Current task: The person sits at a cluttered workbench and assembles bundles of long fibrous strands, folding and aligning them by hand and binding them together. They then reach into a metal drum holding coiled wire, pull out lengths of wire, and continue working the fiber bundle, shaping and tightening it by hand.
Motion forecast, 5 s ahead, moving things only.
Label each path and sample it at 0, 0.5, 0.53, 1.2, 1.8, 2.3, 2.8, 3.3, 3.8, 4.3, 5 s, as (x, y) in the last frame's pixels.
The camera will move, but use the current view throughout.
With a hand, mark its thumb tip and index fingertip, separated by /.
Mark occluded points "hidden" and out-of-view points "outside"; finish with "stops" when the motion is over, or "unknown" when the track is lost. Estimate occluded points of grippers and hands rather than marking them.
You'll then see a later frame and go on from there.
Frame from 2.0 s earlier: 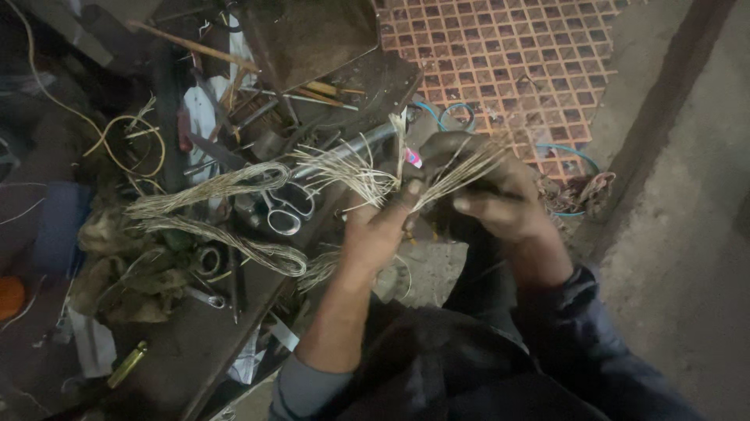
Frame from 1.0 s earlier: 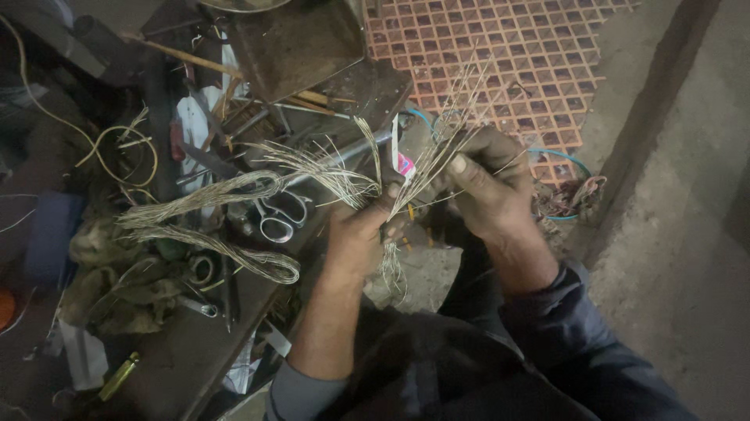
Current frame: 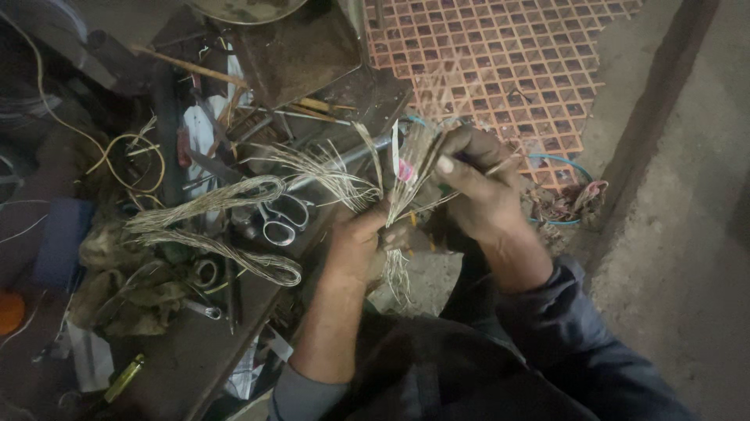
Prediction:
right hand: (443, 163)/(443, 167) (444, 175)/(448, 170) (442, 177)/(447, 169) (448, 180)/(445, 163) (436, 182)/(442, 171) (450, 179)/(452, 175) (443, 176)/(443, 166) (442, 175)/(436, 165) (435, 180)/(428, 163) (425, 177)/(426, 168) (429, 175)/(432, 164)

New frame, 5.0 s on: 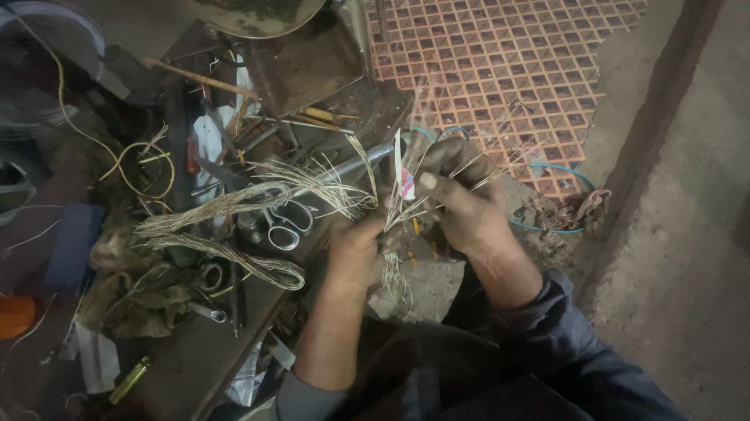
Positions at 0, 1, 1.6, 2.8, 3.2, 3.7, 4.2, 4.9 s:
left hand: (388, 203)/(389, 188) (389, 202)/(394, 188) (391, 200)/(390, 185) (405, 210)/(400, 186) (394, 208)/(396, 202) (399, 228)/(398, 211) (380, 213)/(391, 212) (382, 208)/(398, 214)
right hand: (430, 180)/(433, 170) (434, 171)/(428, 157) (415, 183)/(423, 171) (405, 196)/(397, 161) (417, 190)/(416, 179) (417, 187)/(423, 169) (411, 189)/(426, 165) (456, 168)/(425, 163)

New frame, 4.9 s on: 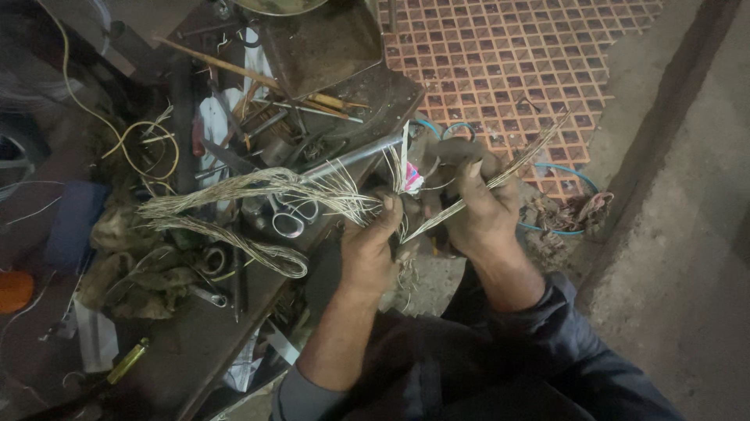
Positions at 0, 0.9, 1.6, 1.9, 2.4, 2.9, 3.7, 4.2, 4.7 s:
left hand: (390, 198)/(406, 205) (407, 207)/(403, 179) (403, 208)/(405, 193) (403, 207)/(410, 198) (405, 208)/(406, 192) (402, 206)/(406, 197) (405, 206)/(412, 200) stops
right hand: (470, 160)/(437, 154) (422, 209)/(434, 144) (422, 206)/(447, 160) (423, 198)/(457, 170) (419, 211)/(432, 168) (422, 207)/(453, 154) (430, 194)/(449, 158) (429, 195)/(454, 141) (429, 194)/(466, 170)

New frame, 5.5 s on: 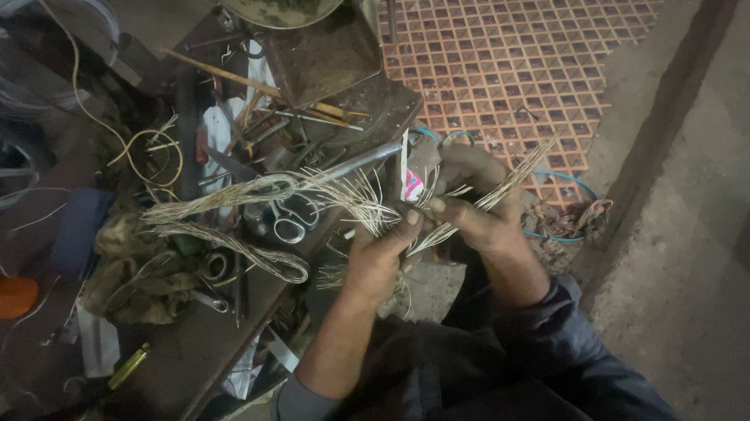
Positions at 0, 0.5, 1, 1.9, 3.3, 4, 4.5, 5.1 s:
bundle of pale wire strands: (397, 234) (398, 234) (399, 234) (376, 221) (434, 218) (439, 226) (408, 222) (404, 241)
left hand: (412, 215)/(417, 210) (413, 215)/(418, 208) (413, 215)/(417, 206) (332, 204)/(368, 177) (472, 279)/(460, 225) (456, 239)/(447, 215) (422, 243)/(423, 228) (388, 259)/(384, 246)
right hand: (437, 205)/(445, 154) (435, 200)/(462, 188) (436, 204)/(459, 188) (401, 277)/(389, 244) (458, 201)/(451, 202) (492, 150)/(476, 192) (403, 237)/(413, 189) (414, 231)/(421, 218)

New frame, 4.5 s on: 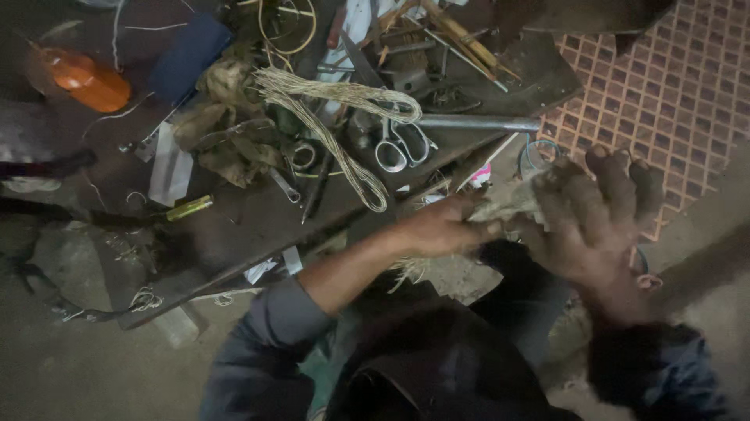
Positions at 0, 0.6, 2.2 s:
bundle of pale wire strands: (504, 206) (482, 221) (388, 152)
left hand: (501, 233)/(501, 218) (460, 230)/(462, 216) (355, 155)/(355, 137)
right hand: (505, 219)/(543, 177) (497, 217)/(506, 208) (404, 178)/(417, 144)

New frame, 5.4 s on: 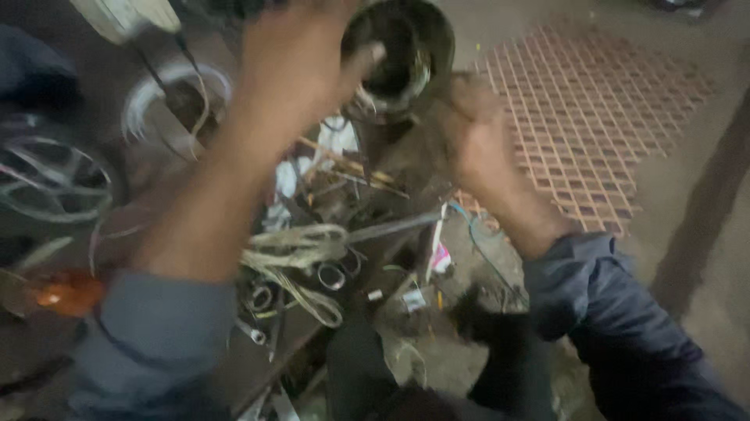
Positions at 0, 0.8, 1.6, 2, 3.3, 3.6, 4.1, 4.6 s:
cylindrical metal drum: (396, 56) (379, 37) (389, 30) (394, 37) (391, 37) (387, 38) (383, 31) (383, 31)
long loose lengths of wire: hidden hidden hidden (403, 116) (481, 263) (628, 229) hidden hidden
right hand: (425, 128)/(427, 108) (405, 132)/(396, 107) (397, 136)/(402, 112) (403, 139)/(399, 121) (559, 283)/(576, 268) (625, 278)/(649, 266) unknown

